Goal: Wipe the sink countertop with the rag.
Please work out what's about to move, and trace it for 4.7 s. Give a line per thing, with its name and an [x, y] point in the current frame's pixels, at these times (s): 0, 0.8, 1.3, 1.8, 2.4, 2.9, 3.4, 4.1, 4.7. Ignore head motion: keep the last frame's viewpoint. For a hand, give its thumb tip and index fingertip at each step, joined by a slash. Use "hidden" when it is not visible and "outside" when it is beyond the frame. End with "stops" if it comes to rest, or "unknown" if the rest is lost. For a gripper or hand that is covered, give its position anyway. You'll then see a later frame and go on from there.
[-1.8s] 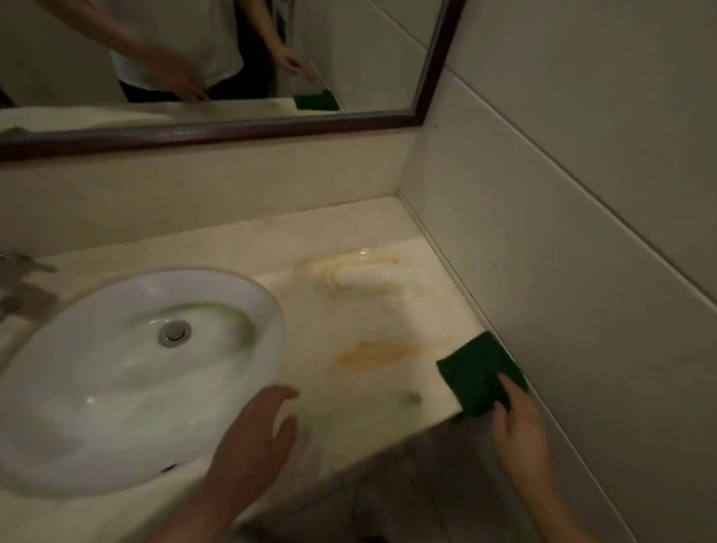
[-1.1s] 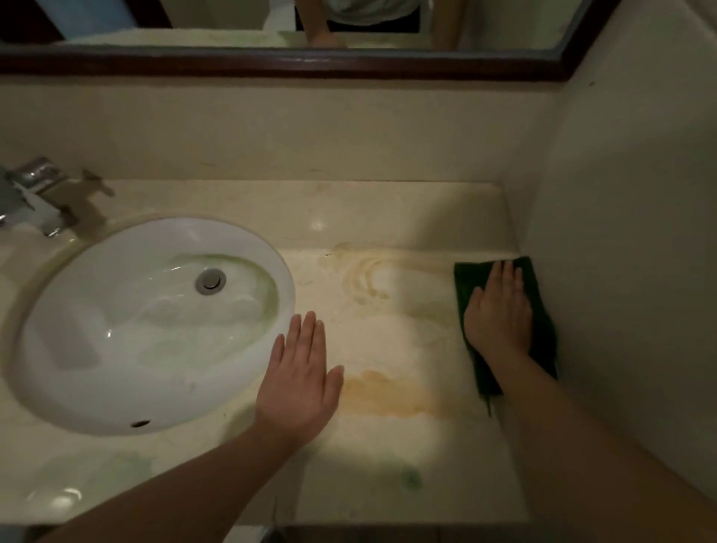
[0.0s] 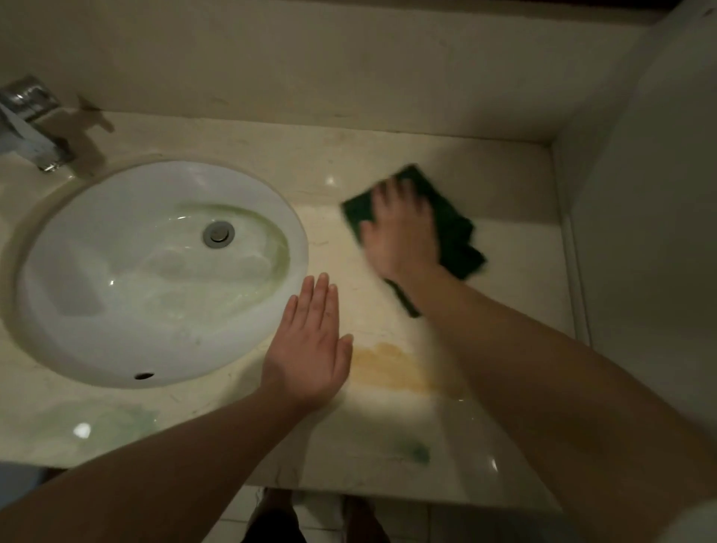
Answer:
dark green rag: [414, 235] [472, 330] [419, 319] [510, 382] [546, 448] [394, 376] [447, 395] [342, 395] [540, 386]
left hand: [346, 334]/[329, 286] [343, 333]/[329, 284] [328, 401]/[311, 344] [328, 402]/[311, 344] [320, 403]/[309, 347] [243, 422]/[235, 364] stops
right hand: [368, 222]/[383, 190] [424, 316]/[430, 272] [367, 313]/[374, 268] [465, 343]/[493, 307] [516, 401]/[550, 368] [345, 342]/[376, 303] [402, 352]/[436, 318] [292, 368]/[323, 325] [506, 342]/[545, 318]

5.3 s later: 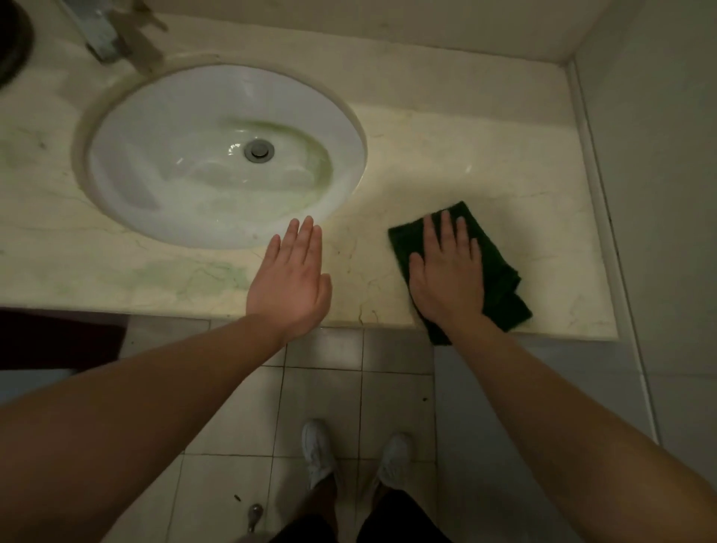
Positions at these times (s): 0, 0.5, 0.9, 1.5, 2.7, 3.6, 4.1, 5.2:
dark green rag: [459, 272] [417, 250] [337, 268] [273, 278] [110, 268] [89, 269] outside [19, 220]
left hand: [323, 270]/[312, 226] [454, 247]/[440, 202] [371, 284]/[358, 235] [302, 301]/[303, 252] [153, 278]/[143, 232] [123, 278]/[135, 237] outside [23, 228]/[33, 189]
right hand: [419, 252]/[436, 216] [480, 250]/[496, 220] [411, 266]/[424, 229] [326, 275]/[351, 236] [279, 275]/[311, 238] [259, 272]/[301, 239] [88, 236]/[150, 209] [104, 240]/[150, 210]

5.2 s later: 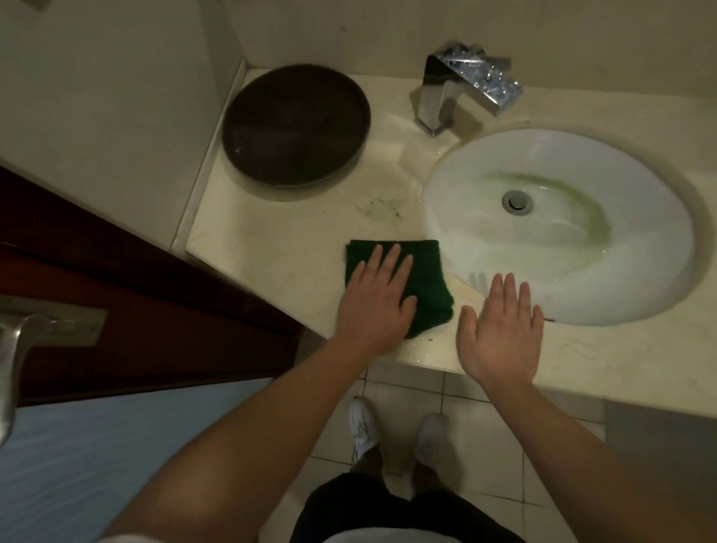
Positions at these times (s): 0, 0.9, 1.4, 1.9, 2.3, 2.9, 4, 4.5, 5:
dark green rag: [398, 286] [397, 319] [356, 278] [522, 327] [374, 302] [344, 288] [348, 304] [354, 236] [295, 276]
left hand: [410, 295]/[403, 257] [419, 333]/[383, 303] [376, 281]/[347, 253] [559, 346]/[548, 307] [387, 320]/[390, 284] [365, 302]/[349, 265] [357, 326]/[365, 291] [375, 250]/[364, 221] [316, 284]/[301, 253]
right hand: [472, 309]/[503, 280] [526, 321]/[549, 291] [525, 321]/[543, 291] [593, 339]/[603, 295] [585, 328]/[596, 296] [458, 305]/[466, 274] [455, 305]/[460, 274] stops

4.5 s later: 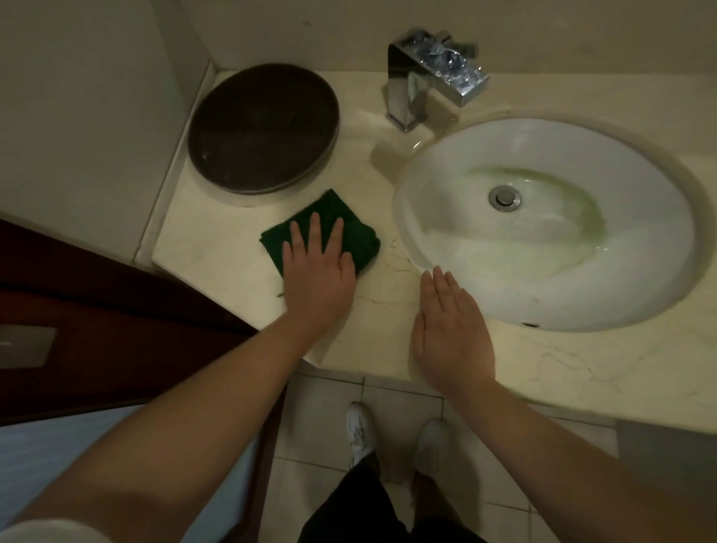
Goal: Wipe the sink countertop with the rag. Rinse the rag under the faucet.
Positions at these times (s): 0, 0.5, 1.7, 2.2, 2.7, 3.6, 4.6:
dark green rag: [320, 241] [260, 285] [461, 347] [444, 234] [473, 176] [546, 115] [468, 154]
left hand: [343, 255]/[332, 224] [282, 292]/[267, 261] [410, 333]/[418, 311] [435, 224]/[436, 227] [462, 143]/[446, 112] [530, 163]/[524, 147] [461, 133]/[467, 123]
right hand: [425, 314]/[431, 277] [429, 315]/[432, 278] [488, 313]/[491, 305] [453, 207]/[456, 198] [493, 139]/[486, 134] [559, 70]/[563, 74] [471, 45]/[460, 44]

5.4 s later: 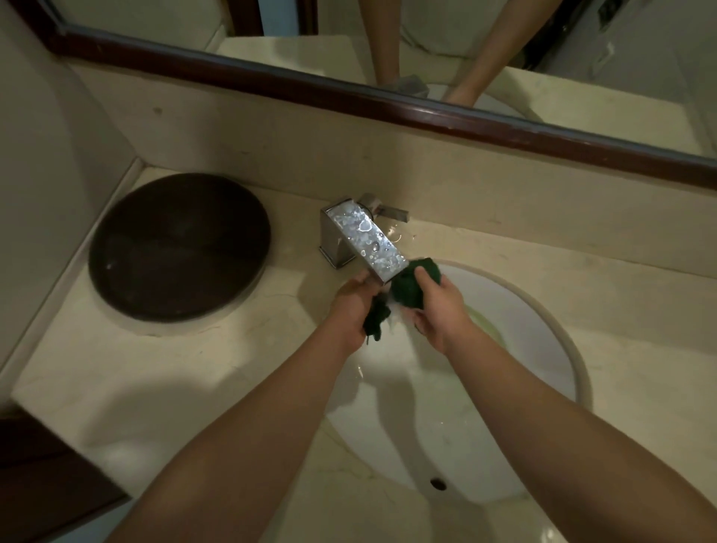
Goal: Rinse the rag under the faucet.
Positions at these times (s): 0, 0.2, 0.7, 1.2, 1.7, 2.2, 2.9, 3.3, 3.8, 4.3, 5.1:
dark green rag: [398, 294] [400, 288] [406, 305] [398, 304] [396, 301] [394, 311] [390, 304] [384, 314] [392, 303] [398, 311] [373, 307]
left hand: [386, 279]/[389, 279] [368, 290]/[365, 290] [374, 286]/[356, 253] [370, 294]/[369, 277] [386, 277]/[379, 269] [392, 275]/[392, 281] [387, 267]/[388, 261] [371, 273]/[375, 276] [388, 270]/[383, 272] [388, 275]/[392, 278] [383, 272]/[388, 270]
right hand: [416, 270]/[408, 271] [422, 254]/[418, 257] [449, 273]/[456, 259] [418, 308]/[424, 300] [403, 275]/[396, 275] [394, 272]/[383, 287] [407, 267]/[376, 276] [379, 276]/[369, 281] [405, 264]/[390, 279] [422, 268]/[407, 287] [374, 305]/[385, 295]

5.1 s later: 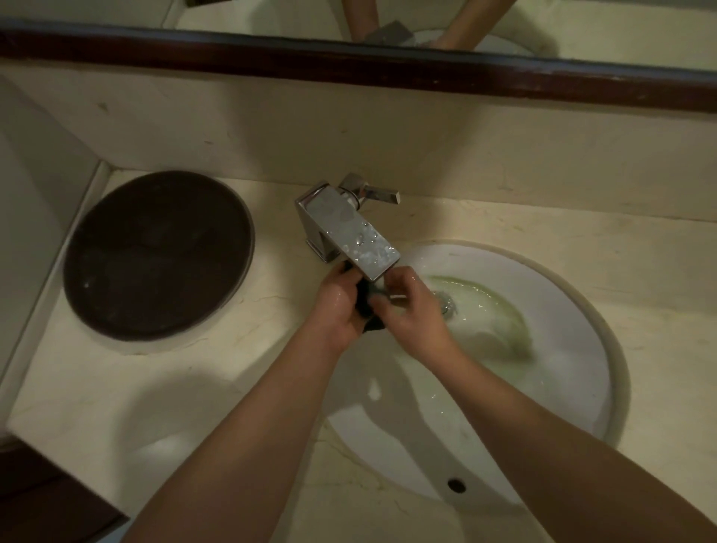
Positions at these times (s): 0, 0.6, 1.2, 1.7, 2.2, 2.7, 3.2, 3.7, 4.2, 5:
dark green rag: [369, 302] [393, 281] [414, 284] [404, 284] [383, 302] [356, 286] [383, 283] [376, 301] [387, 286] [407, 276]
left hand: [376, 263]/[382, 259] [381, 288]/[385, 266] [369, 265]/[372, 252] [385, 293]/[388, 293] [365, 258]/[374, 249] [320, 276]/[324, 260] [389, 288]/[341, 243] [364, 265]/[377, 269] [390, 263]/[388, 277] [382, 244]/[396, 253]
right hand: [370, 301]/[381, 288] [407, 265]/[402, 272] [430, 252]/[425, 257] [429, 245]/[423, 249] [379, 312]/[388, 292] [395, 297]/[400, 291] [408, 285]/[391, 254] [391, 267]/[383, 266] [395, 269]/[391, 282] [417, 203]/[409, 204]

